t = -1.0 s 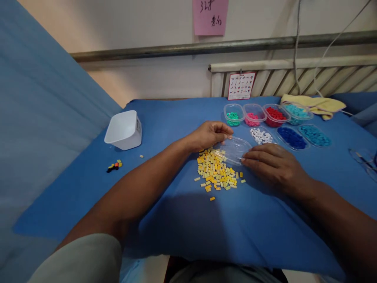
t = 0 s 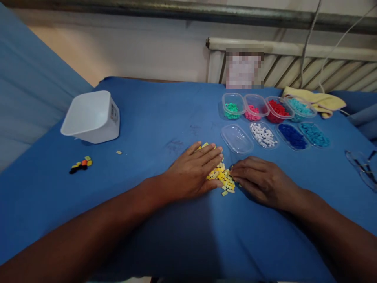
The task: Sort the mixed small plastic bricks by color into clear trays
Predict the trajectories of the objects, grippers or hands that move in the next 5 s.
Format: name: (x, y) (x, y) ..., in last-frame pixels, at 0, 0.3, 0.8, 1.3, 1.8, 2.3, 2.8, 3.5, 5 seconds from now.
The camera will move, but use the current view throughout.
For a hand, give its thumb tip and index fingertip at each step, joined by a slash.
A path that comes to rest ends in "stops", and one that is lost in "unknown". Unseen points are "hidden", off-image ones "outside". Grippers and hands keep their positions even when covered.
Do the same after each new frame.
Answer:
small yellow brick: hidden hidden hidden (243, 155) (247, 149) (249, 147) (245, 148) stops
left hand: (223, 188)/(223, 159) (204, 154)/(210, 144) (197, 135)/(197, 150) (198, 136)/(198, 151) (199, 138)/(197, 153) (200, 141)/(197, 155) (202, 145)/(194, 158) (203, 181)/(210, 182) (222, 178)/(221, 175)
right hand: (236, 181)/(229, 178) (240, 167)/(232, 165) (237, 178)/(231, 178) (244, 159)/(241, 159) (250, 153)/(246, 150) (251, 151)/(248, 147) (221, 172)/(218, 172) (249, 146)/(247, 144) (228, 180)/(226, 180)

